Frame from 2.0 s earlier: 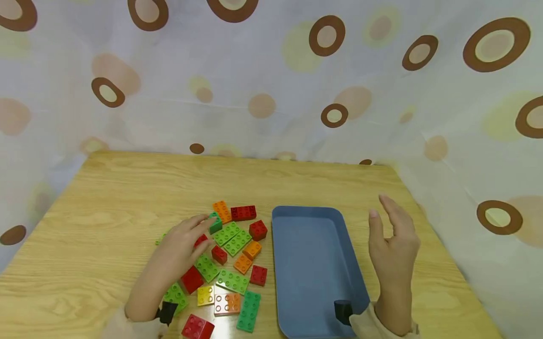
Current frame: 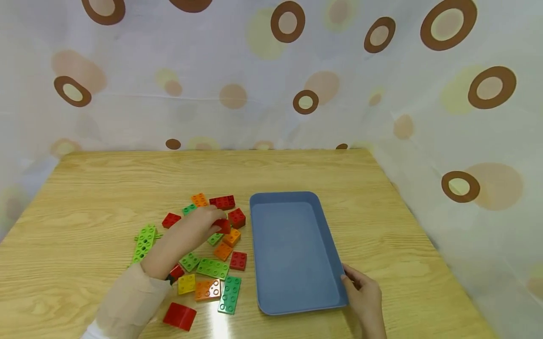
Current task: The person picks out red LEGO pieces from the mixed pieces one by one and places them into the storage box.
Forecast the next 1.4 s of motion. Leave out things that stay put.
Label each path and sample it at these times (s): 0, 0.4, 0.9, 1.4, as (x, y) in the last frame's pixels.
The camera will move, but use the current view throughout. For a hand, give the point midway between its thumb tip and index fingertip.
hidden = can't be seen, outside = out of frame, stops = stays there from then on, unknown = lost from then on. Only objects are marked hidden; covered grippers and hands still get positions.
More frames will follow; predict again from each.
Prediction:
small red brick: (223, 226) (252, 208) (269, 210) (268, 212)
left hand: (232, 224) (259, 209) (276, 208) (273, 211)

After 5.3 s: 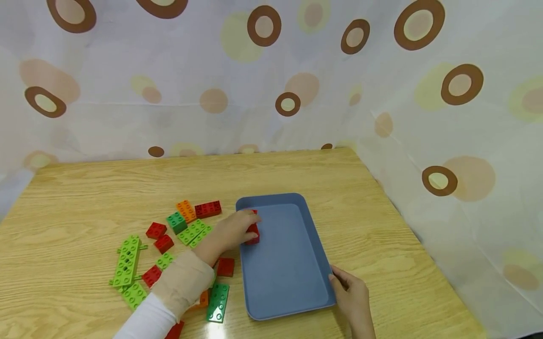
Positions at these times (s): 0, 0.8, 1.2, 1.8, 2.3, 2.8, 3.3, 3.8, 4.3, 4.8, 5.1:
long red brick: (208, 209) (214, 206) (213, 209) (217, 205) (244, 206) (274, 243) (272, 256) (269, 260) (269, 260) (260, 257) (260, 257)
left hand: (265, 225) (231, 204) (226, 206) (230, 202) (258, 204) (284, 239) (281, 252) (278, 255) (280, 254) (263, 237) (250, 247)

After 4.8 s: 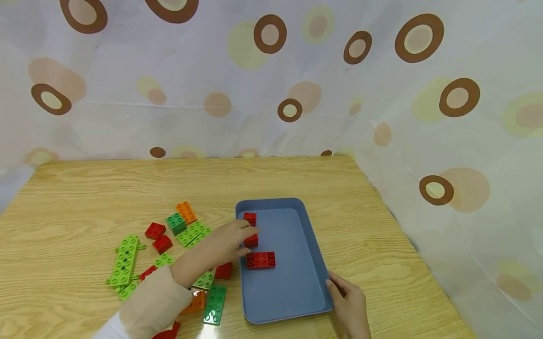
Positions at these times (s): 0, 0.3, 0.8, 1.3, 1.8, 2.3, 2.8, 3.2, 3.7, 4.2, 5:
flat square red brick: (224, 271) (224, 271) (225, 268) (226, 269) (226, 269) (229, 253) (262, 273) (267, 289) (266, 298) (264, 299) (261, 294)
left hand: (262, 240) (249, 250) (243, 263) (238, 267) (237, 266) (242, 251) (271, 269) (276, 287) (273, 291) (271, 293) (227, 295)

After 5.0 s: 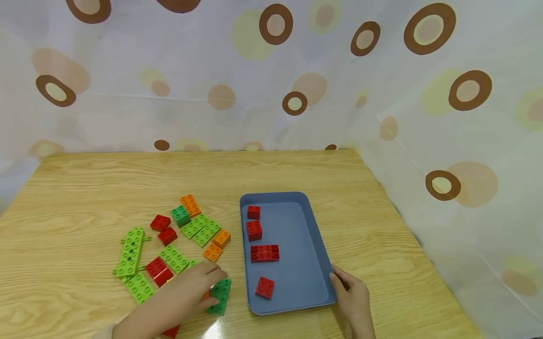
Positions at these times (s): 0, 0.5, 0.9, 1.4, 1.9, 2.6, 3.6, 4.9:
curved red brick: (172, 331) (172, 331) (170, 326) (170, 326) (178, 324) (235, 298) (300, 291) (289, 286)
left hand: (232, 287) (202, 311) (192, 319) (186, 324) (196, 321) (247, 295) (304, 279) (266, 241)

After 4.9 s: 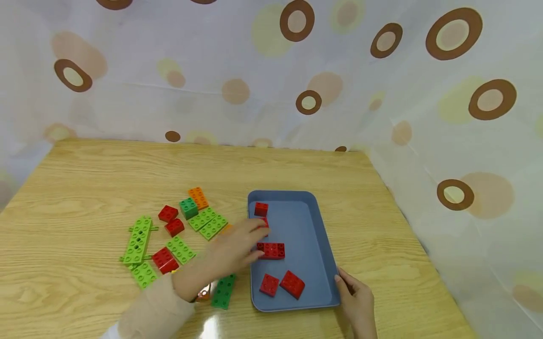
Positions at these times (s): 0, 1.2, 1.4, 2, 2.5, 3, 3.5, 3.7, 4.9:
small rounded red brick: (175, 227) (178, 227) (180, 226) (231, 219) (295, 247) hidden hidden hidden (303, 259)
left hand: (273, 240) (195, 224) (196, 222) (240, 217) (298, 243) (312, 260) (313, 263) (314, 264) (235, 228)

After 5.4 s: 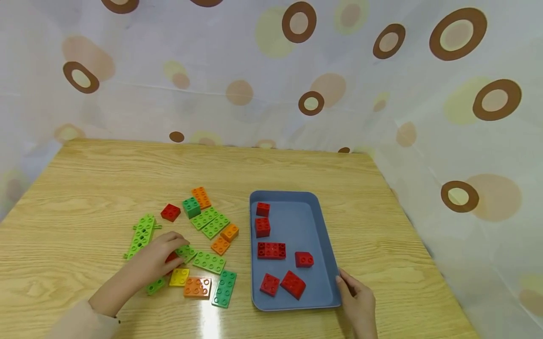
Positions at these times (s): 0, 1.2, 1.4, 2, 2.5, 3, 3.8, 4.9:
curved red brick: (171, 257) (168, 262) (167, 263) (190, 247) (260, 230) (306, 238) (299, 242) (290, 236)
left hand: (198, 249) (186, 261) (186, 262) (205, 245) (270, 230) (314, 236) (306, 240) (250, 209)

